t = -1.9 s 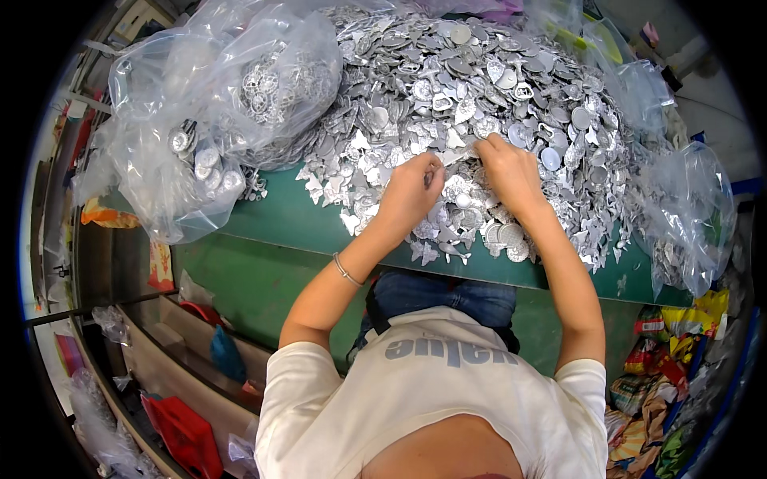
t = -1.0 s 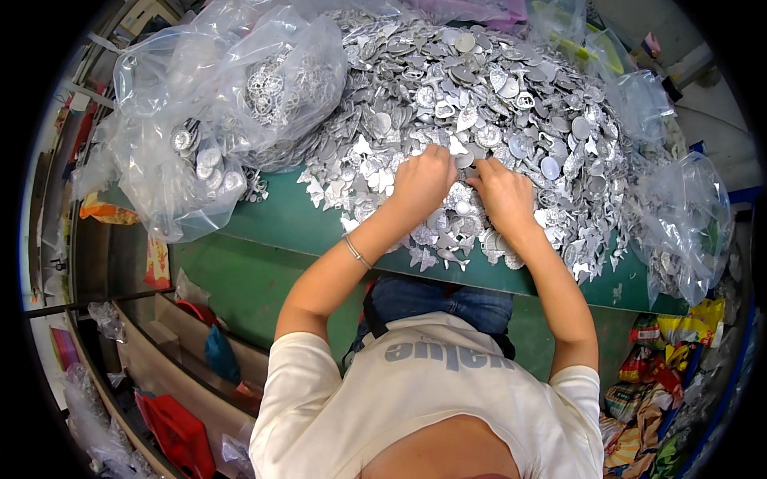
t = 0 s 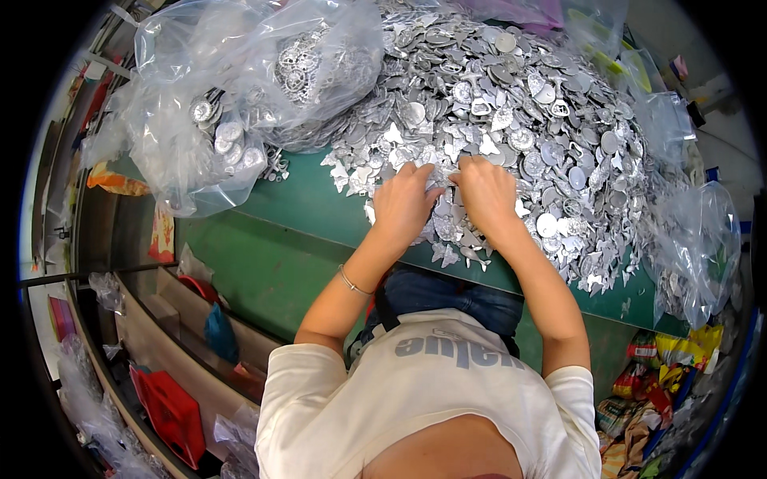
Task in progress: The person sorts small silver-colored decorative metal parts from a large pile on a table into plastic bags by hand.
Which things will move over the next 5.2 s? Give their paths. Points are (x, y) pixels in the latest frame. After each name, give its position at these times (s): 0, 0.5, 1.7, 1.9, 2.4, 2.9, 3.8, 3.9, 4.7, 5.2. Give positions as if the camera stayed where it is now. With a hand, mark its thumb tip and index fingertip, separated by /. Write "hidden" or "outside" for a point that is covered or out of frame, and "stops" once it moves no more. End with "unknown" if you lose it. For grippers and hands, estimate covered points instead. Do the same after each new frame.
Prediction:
handful of silver metal pieces: (518, 197) (512, 194) (503, 210) (494, 210) (504, 207) (492, 223) (482, 212) (481, 213) (470, 223) (475, 215)
left hand: (439, 193)/(431, 169) (444, 192)/(447, 170) (446, 219)/(440, 203) (448, 219)/(442, 209) (406, 187)/(417, 183) (406, 197)/(411, 188) (417, 185)/(402, 170) (419, 184)/(405, 169) (447, 202)/(468, 195) (469, 184)/(485, 174)
right hand: (453, 178)/(467, 176) (508, 156)/(492, 151) (501, 182)/(499, 189) (472, 212)/(468, 206) (497, 197)/(494, 194) (481, 190)/(470, 177) (485, 174)/(472, 181) (485, 175)/(473, 187) (498, 194)/(493, 189) (454, 210)/(463, 186)

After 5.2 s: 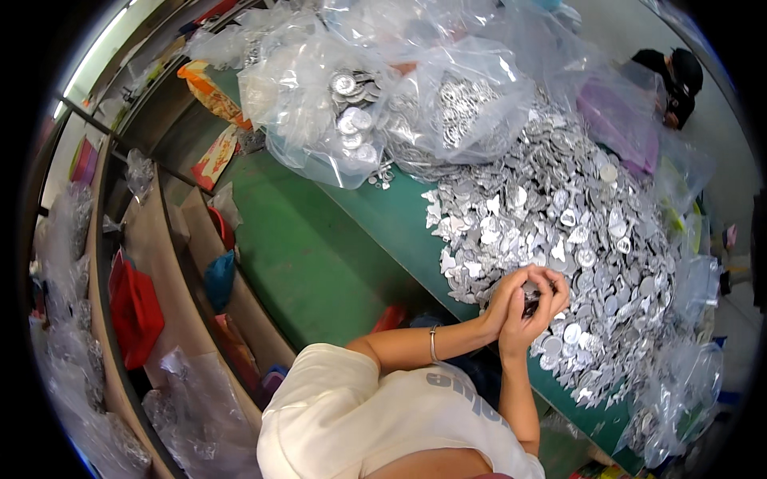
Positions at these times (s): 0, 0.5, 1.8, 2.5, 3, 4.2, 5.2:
handful of silver metal pieces: (530, 301) (519, 283) (386, 274) (388, 282) (395, 281) (448, 273) hidden
clear plastic bag of round medallions: (325, 105) (325, 105) (325, 105) (335, 92) (343, 80) stops
left hand: (535, 274)/(550, 272) (523, 248)/(528, 251) (381, 250)/(387, 245) (383, 260)/(390, 256) (392, 258)/(400, 255) (452, 245)/(458, 243) (603, 98)/(596, 96)
right hand: (519, 289)/(533, 274) (505, 273)/(508, 261) (403, 71)/(392, 47) (378, 94)/(360, 68) (470, 137)/(469, 108) (601, 141)/(610, 122) (574, 157)/(583, 138)

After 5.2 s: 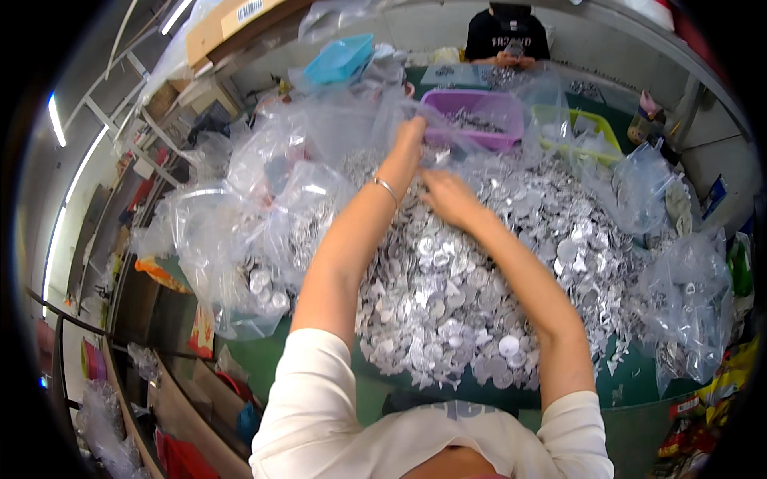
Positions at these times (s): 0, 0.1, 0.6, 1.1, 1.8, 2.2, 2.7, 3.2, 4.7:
handful of silver metal pieces: hidden hidden hidden hidden hidden hidden (491, 371) (521, 342) (476, 331)
left hand: (429, 120)/(429, 121) (416, 123)/(419, 123) (436, 349)/(441, 329) (453, 359)/(455, 341) (451, 360)/(451, 343) (447, 358)/(453, 345) (438, 353)/(436, 342) (446, 387)/(452, 373) (401, 341)/(393, 329)
right hand: (429, 197)/(427, 174) (426, 197)/(424, 173) (516, 353)/(519, 336) (466, 357)/(473, 340) (470, 372)/(471, 359) (464, 381)/(471, 369) (477, 371)/(485, 369) (507, 339)/(516, 331) (465, 329)/(471, 325)

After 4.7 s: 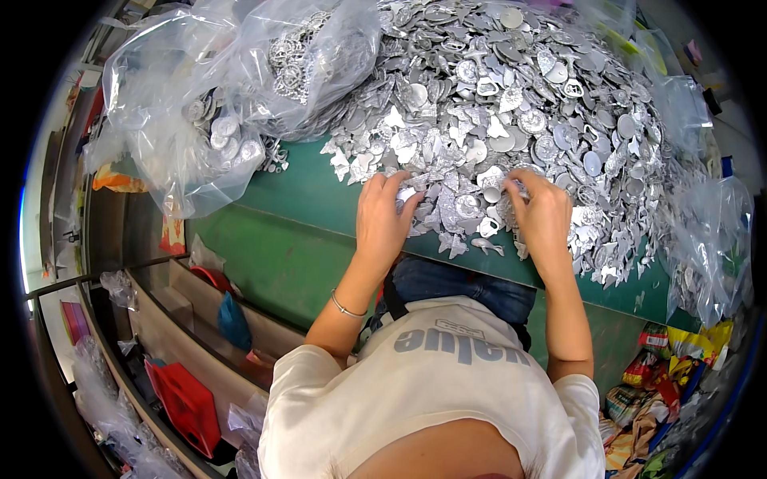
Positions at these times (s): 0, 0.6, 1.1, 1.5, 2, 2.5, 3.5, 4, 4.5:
handful of silver metal pieces: (519, 190) (483, 191) (465, 202) (471, 194) (478, 183) (486, 172) (481, 163) stops
small bunch of flat silver charms: hidden (382, 188) (382, 192) (378, 205) (384, 184) (390, 164) (381, 179) hidden hidden
left hand: (416, 197)/(405, 180) (405, 183)/(400, 182) (386, 186)/(388, 185) (399, 191)/(405, 193) (425, 176)/(412, 158) (409, 159)/(410, 155) (381, 157)/(393, 167) (405, 158)/(398, 143) (405, 142)/(399, 131)
right hand: (505, 186)/(511, 182) (466, 192)/(484, 188) (452, 207)/(458, 197) (426, 220)/(427, 208) (454, 165)/(455, 148) (471, 146)/(466, 152) (455, 164)/(455, 165) (441, 179)/(451, 169) (470, 157)/(473, 159)

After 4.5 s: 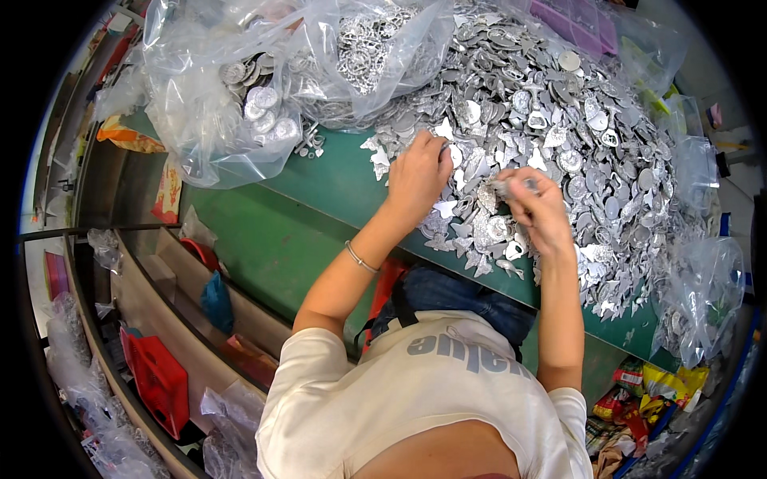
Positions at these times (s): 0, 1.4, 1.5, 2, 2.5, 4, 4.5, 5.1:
handful of silver metal pieces: (521, 188) (553, 191) (554, 188) (552, 193) (550, 199) (496, 225) (518, 214) (519, 159)
small bunch of flat silver charms: hidden (440, 206) (436, 203) (431, 208) (420, 207) (479, 233) hidden hidden
left hand: (447, 155)/(442, 143) (462, 206)/(462, 199) (462, 203)/(462, 198) (456, 206)/(457, 201) (445, 202)/(445, 186) (484, 200)/(500, 208) (487, 185)/(508, 174) (510, 197)/(532, 192)
right hand: (511, 183)/(512, 185) (561, 164)/(550, 167) (565, 166)/(554, 156) (503, 201)/(511, 188) (550, 173)/(539, 173) (511, 195)/(494, 192) (502, 200)/(512, 184) (523, 215)/(515, 203)

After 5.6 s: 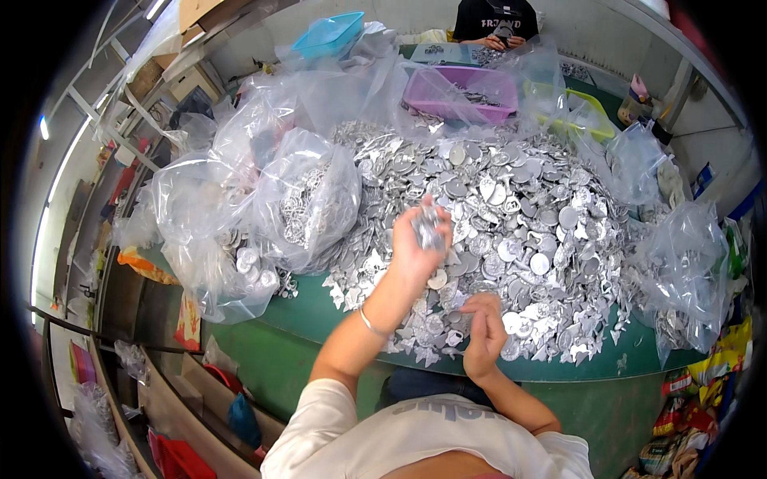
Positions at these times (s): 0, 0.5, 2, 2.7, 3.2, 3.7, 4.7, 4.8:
few flat silver charms: hidden hidden hidden hidden (384, 357) (373, 348) (350, 328) (348, 330)
left hand: (421, 208)/(427, 197) (390, 90)/(402, 83) (408, 344)/(397, 328) (402, 358)/(394, 339) (397, 356)/(384, 350) (380, 336)/(378, 328) (344, 311)/(356, 313) (344, 311)/(355, 309)
right hand: (476, 312)/(463, 312) (474, 310)/(463, 313) (429, 350)/(428, 336) (439, 360)/(436, 348) (429, 358)/(425, 346) (414, 342)/(412, 325) (420, 337)/(414, 329) (420, 332)/(413, 325)

